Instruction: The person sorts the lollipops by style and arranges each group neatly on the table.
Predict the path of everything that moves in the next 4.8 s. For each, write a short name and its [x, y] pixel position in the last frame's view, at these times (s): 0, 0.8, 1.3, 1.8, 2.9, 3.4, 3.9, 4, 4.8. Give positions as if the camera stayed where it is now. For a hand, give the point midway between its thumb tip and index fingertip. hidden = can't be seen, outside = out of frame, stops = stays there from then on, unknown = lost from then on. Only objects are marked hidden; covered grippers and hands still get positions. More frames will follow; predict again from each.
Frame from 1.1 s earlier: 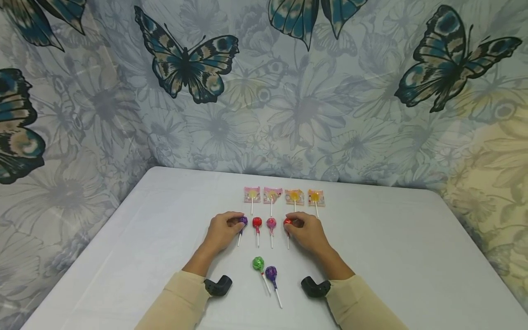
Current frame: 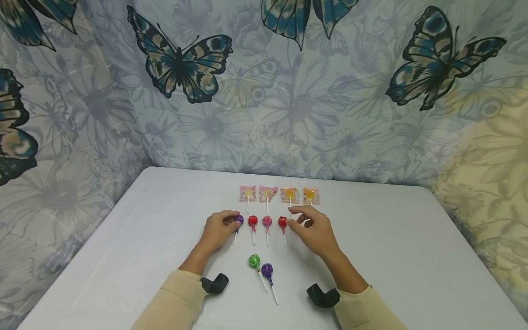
dark purple round lollipop: [268, 273] [268, 273] [268, 273] [267, 273] [270, 268] [278, 256] [290, 240] [294, 234] [302, 214]
right hand: [295, 216] [278, 250] [271, 261] [270, 271] [274, 267] [281, 254] [295, 238] [299, 232] [308, 210]

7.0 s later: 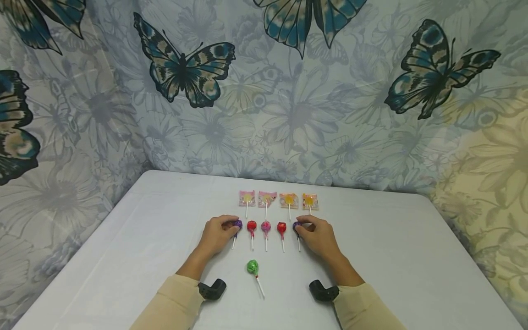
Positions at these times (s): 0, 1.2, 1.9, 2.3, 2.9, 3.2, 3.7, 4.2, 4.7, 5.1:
green round lollipop: [253, 269] [253, 269] [253, 269] [253, 269] [252, 268] [255, 273] [252, 274] [266, 254] [298, 227] [315, 214]
right hand: [304, 224] [302, 222] [267, 250] [255, 263] [253, 269] [255, 274] [252, 274] [267, 254] [301, 226] [320, 213]

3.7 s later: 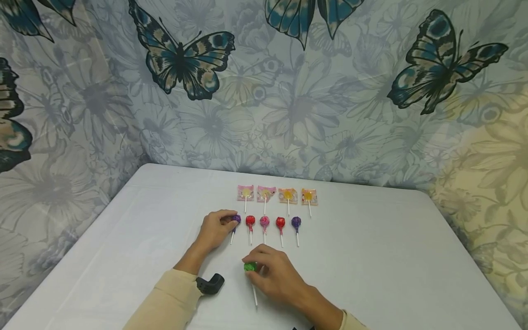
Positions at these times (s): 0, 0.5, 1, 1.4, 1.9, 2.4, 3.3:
green round lollipop: [251, 270] [265, 251] [298, 223] [315, 211] [315, 213] [311, 220] [310, 225]
right hand: [251, 270] [266, 251] [301, 223] [321, 210] [321, 210] [318, 217] [317, 222]

